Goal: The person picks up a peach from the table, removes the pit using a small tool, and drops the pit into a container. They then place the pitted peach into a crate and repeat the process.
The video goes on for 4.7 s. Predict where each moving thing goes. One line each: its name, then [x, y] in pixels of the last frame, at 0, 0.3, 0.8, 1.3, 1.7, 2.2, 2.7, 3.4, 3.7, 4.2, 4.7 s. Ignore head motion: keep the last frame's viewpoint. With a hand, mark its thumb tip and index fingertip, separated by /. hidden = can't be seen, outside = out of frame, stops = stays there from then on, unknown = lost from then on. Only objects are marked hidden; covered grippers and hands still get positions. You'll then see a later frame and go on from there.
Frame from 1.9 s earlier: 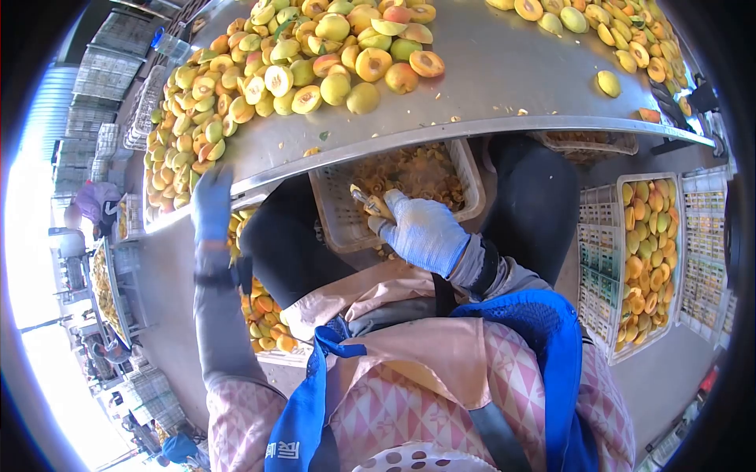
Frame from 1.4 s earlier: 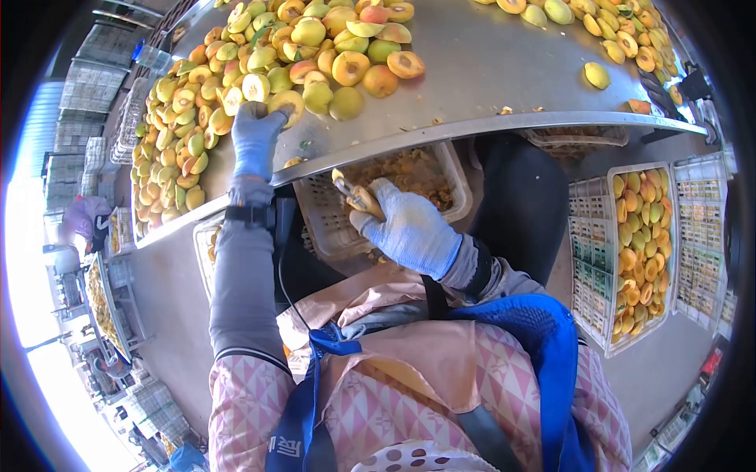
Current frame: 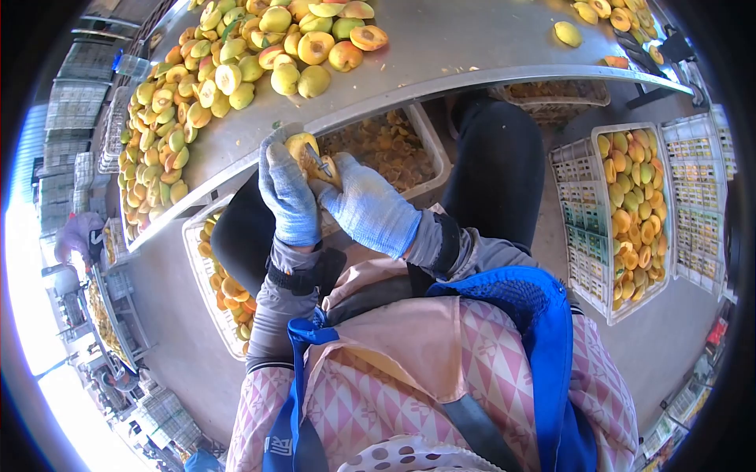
small metal pitting tool with wooden handle: [320, 166] [320, 171] [325, 181] [326, 188] [322, 183] [333, 179] [325, 175] [327, 185] [321, 190] [326, 170] [320, 151]
yellow peach half: [302, 153] [310, 153] [316, 165] [327, 167] [319, 166] [333, 158] [324, 153] [193, 238] hidden hidden hidden
yellow peach half: [228, 78] [228, 78] [228, 78] [228, 78] [228, 78] [228, 78] [228, 78] [228, 78] [228, 78] [224, 84] [283, 145]
left hand: [272, 151]/[296, 130] [276, 144]/[305, 134] [265, 138]/[325, 138] [289, 131]/[330, 145] [282, 135]/[313, 143] [314, 123]/[339, 141] [288, 126]/[329, 131] [172, 222]/[190, 216] [189, 212]/[179, 207] [225, 88]/[216, 75] [272, 149]/[282, 124]
right hand: [313, 187]/[332, 177] [320, 194]/[337, 178] [321, 206]/[331, 181] [326, 212]/[326, 190] [334, 212]/[338, 182] [343, 204]/[345, 182] [332, 181]/[336, 209] [337, 201]/[347, 182] [329, 207]/[342, 186] [328, 190]/[343, 167] [313, 171]/[334, 158]

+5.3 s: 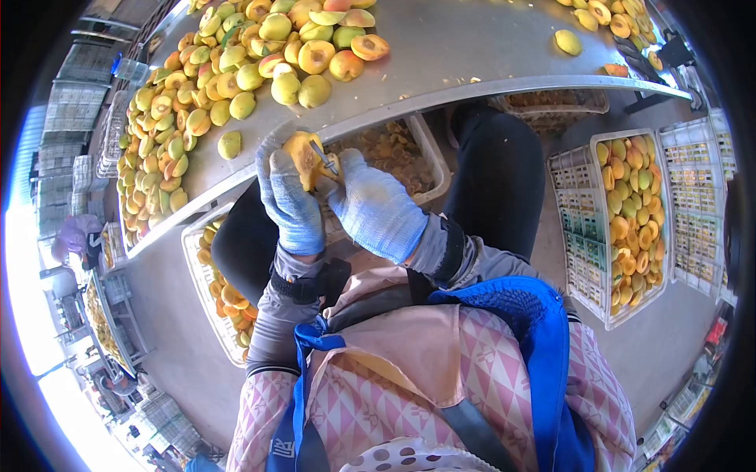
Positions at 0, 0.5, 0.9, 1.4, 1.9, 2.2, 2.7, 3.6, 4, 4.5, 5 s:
small metal pitting tool with wooden handle: [327, 164] [323, 184] [327, 185] [331, 193] [331, 188] [341, 182] [333, 193] [306, 177] [318, 170] [315, 182] [316, 190]
yellow peach half: [305, 158] [313, 170] [318, 169] [325, 166] [328, 168] [310, 174] hidden hidden hidden hidden hidden
yellow-green peach half: [229, 145] [229, 145] [229, 145] [229, 145] [229, 145] [229, 145] [229, 145] [250, 149] [287, 172] [295, 175] [302, 177]
left hand: [286, 153]/[290, 131] [288, 147]/[307, 139] [285, 138]/[320, 139] [299, 143]/[322, 142] [302, 144]/[326, 142] [280, 153]/[308, 147] [188, 246]/[188, 246] [219, 145]/[244, 124] [284, 164]/[277, 140] [265, 169]/[286, 147] [269, 148]/[308, 149]
right hand: [327, 187]/[345, 172] [328, 211]/[342, 184] [328, 213]/[341, 186] [322, 223]/[320, 201] [324, 199]/[325, 209] [335, 191]/[341, 188] [333, 209]/[349, 189] [300, 198]/[320, 175] [312, 190]/[334, 174] [308, 206]/[326, 191] [320, 213]/[337, 186]

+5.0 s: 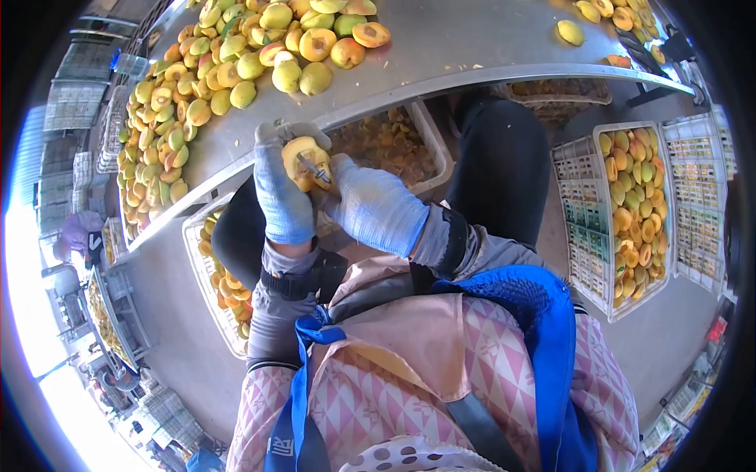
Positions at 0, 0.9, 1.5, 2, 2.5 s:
small metal pitting tool with wooden handle: [318, 175] [324, 180] [327, 183] [338, 182] [340, 181]
yellow-green peach half: [304, 162] [319, 156] [320, 159] [331, 157] [337, 161]
left hand: [270, 131]/[310, 132] [297, 125]/[329, 132] [293, 126]/[327, 139] [308, 122]/[340, 144] [309, 121]/[350, 150]
right hand: [321, 198]/[338, 171] [342, 201]/[345, 171] [335, 205]/[344, 182] [330, 204]/[336, 214] [346, 199]/[357, 214]

